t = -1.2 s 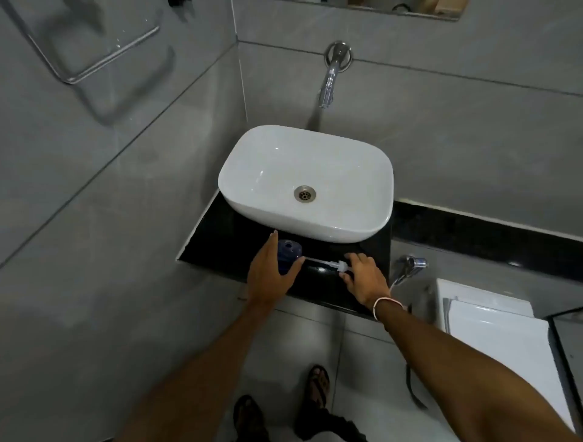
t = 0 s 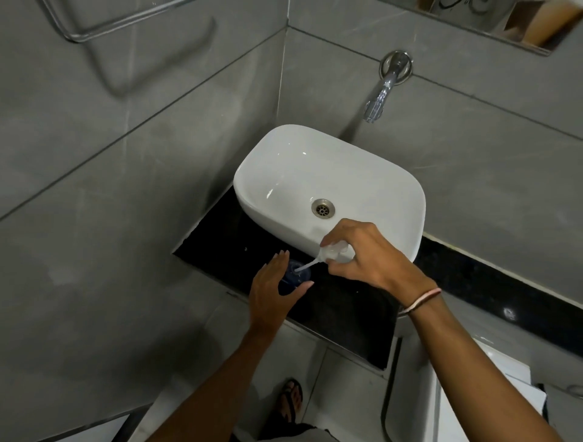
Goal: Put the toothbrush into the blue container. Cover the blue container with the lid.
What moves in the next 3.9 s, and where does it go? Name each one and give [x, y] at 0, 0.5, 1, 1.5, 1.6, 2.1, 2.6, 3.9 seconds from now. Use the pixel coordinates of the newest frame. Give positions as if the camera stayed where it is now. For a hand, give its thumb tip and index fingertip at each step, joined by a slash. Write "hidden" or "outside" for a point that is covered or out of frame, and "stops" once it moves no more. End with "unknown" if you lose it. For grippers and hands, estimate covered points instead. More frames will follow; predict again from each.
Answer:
white pump lid with tube: [336, 252] [300, 264] [301, 262] [299, 266] stops
right hand: [333, 263]/[324, 251] [301, 272]/[294, 259] [293, 273]/[301, 242] [289, 278]/[300, 246] [291, 276]/[299, 245] [288, 278]/[298, 240] [290, 277]/[299, 243] [293, 272]/[301, 252]

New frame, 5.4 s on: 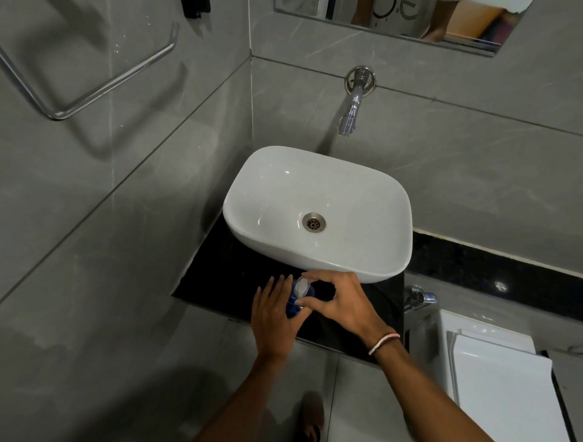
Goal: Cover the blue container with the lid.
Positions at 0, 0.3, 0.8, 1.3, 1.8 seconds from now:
blue soap bottle: [297, 301] [297, 300] [296, 300] [293, 299] [226, 278]
white pump lid with tube: [302, 287] [302, 287] [302, 286] [298, 283] [230, 261]
left hand: [308, 309]/[288, 281] [308, 308]/[288, 281] [309, 308]/[288, 280] [307, 307]/[282, 279] [243, 285]/[228, 262]
right hand: [297, 300]/[301, 274] [299, 296]/[301, 274] [300, 297]/[305, 270] [291, 293]/[290, 288] [224, 268]/[228, 273]

